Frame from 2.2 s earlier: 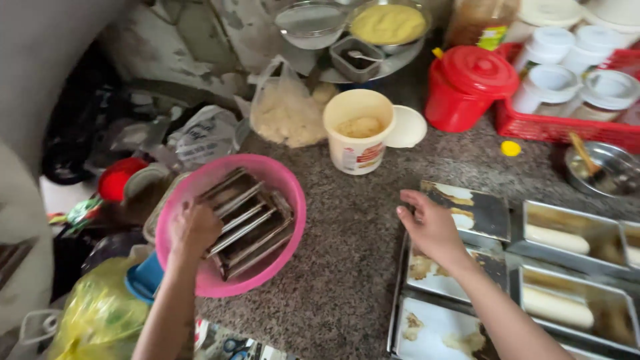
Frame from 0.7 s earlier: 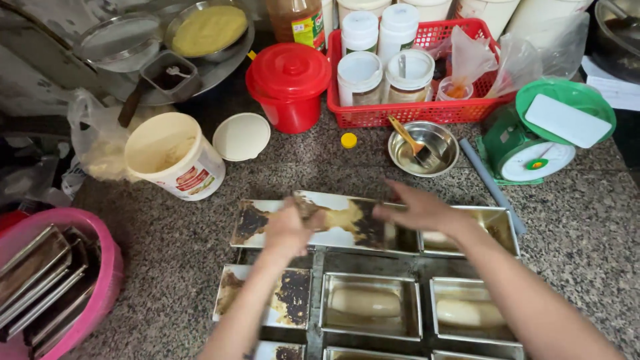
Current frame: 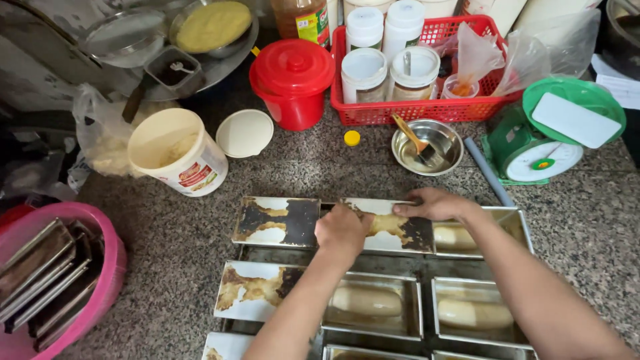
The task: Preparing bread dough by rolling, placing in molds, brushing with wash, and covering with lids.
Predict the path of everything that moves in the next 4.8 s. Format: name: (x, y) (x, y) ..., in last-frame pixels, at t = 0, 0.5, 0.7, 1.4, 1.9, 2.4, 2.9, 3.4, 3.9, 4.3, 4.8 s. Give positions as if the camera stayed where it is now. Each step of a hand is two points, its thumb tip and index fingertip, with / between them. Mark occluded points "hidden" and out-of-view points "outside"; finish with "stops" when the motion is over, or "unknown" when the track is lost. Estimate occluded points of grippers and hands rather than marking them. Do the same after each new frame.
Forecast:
stained metal loaf pan lid: (386, 226) (374, 225) (376, 224) (370, 221) stops
stained metal loaf pan lid: (30, 266) (30, 266) (30, 266) (30, 266) (82, 291) (59, 238) (356, 223) (397, 225) (484, 227) (477, 226) (472, 230)
pink plastic basket: (45, 282) (45, 282) (45, 282) (50, 295) (98, 301) stops
left hand: (375, 220)/(344, 220) (363, 253)/(359, 225) (364, 253)/(358, 223) (128, 307)/(109, 301) (80, 318)/(82, 315) (70, 282)/(46, 270) (314, 221)/(319, 219) (384, 215)/(370, 208) (475, 220)/(439, 215) (463, 258)/(475, 238) (345, 274)/(347, 253)
right hand: (395, 213)/(403, 206) (382, 210)/(405, 213) (383, 210)/(405, 211) (188, 272)/(192, 243) (173, 295)/(182, 264) (286, 246)/(291, 217) (504, 215)/(513, 205) (510, 228)/(503, 219) (512, 224)/(502, 226) (503, 223)/(502, 223) (478, 211)/(499, 192)

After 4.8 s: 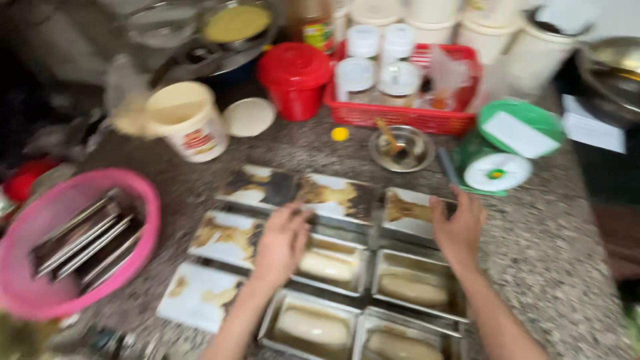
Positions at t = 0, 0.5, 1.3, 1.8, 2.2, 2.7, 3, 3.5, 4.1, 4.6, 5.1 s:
stained metal loaf pan lid: hidden (82, 243) (155, 217) (247, 240) (311, 251) (332, 259) (332, 258) (326, 253) stops
stained metal loaf pan lid: hidden hidden (72, 242) (72, 242) (72, 242) (72, 242) (72, 242) (72, 238) (80, 224) (219, 216) (331, 263)
left hand: (304, 231)/(309, 213) (70, 273)/(63, 257) (115, 209)/(117, 203) (231, 231)/(230, 223) (297, 240)/(273, 235) (301, 278)/(309, 254) (293, 276)/(310, 257) (101, 249)/(101, 235) (47, 260)/(39, 242) (155, 215)/(168, 212) (320, 253)/(314, 240)
right hand: (433, 201)/(453, 188) (265, 227)/(266, 214) (318, 290)/(328, 231) (333, 292)/(336, 233) (349, 247)/(364, 242) (352, 257)/(371, 252) (349, 255)/(368, 249) (285, 229)/(309, 214) (209, 235)/(232, 221) (400, 242)/(414, 235) (461, 280)/(461, 274)

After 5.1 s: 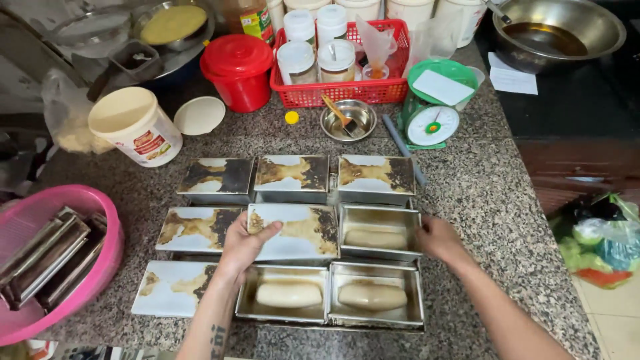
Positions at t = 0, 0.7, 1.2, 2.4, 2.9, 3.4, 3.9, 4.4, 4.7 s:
stained metal loaf pan lid: (293, 232) (383, 223) (381, 223) (375, 222) stops
stained metal loaf pan lid: hidden hidden hidden (16, 257) (47, 261) (185, 287) (270, 288) (286, 290) (281, 291)
left hand: (279, 223)/(272, 213) (378, 215)/(334, 207) (367, 251)/(367, 229) (35, 291)/(26, 280) outside/(2, 259) (166, 282)/(166, 263) (258, 281)/(228, 266) (269, 315)/(264, 294) (251, 320)/(266, 297)
right hand: (416, 229)/(416, 225) (426, 212)/(418, 220) (405, 220)/(410, 220) (227, 246)/(235, 215) (263, 330)/(263, 257) (271, 317)/(273, 255) (291, 292)/(309, 249) (308, 278)/(325, 262) (305, 279)/(322, 264)

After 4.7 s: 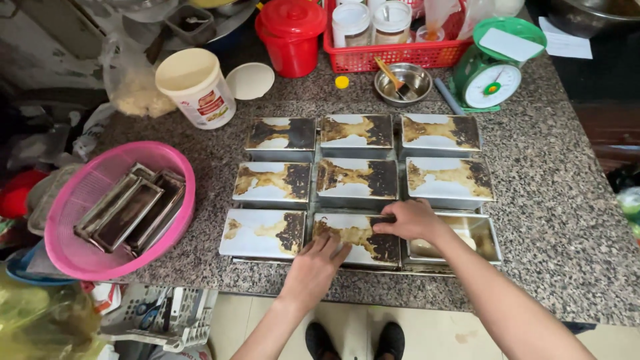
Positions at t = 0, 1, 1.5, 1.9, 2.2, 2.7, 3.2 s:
pale metal loaf pan lid: hidden (100, 204) (168, 171) (346, 229) (363, 233) (413, 227) (445, 241)
left hand: (332, 264)/(345, 243) (120, 234)/(101, 227) (130, 186)/(138, 177) (324, 224)/(317, 209) (346, 225)/(339, 215) (401, 219)/(366, 213) (427, 228)/(404, 242)
right hand: (374, 232)/(386, 220) (297, 187)/(305, 171) (460, 197)/(473, 180) (477, 237)/(470, 232) (478, 235)/(469, 226) (485, 232)/(473, 225) (470, 241)/(471, 241)

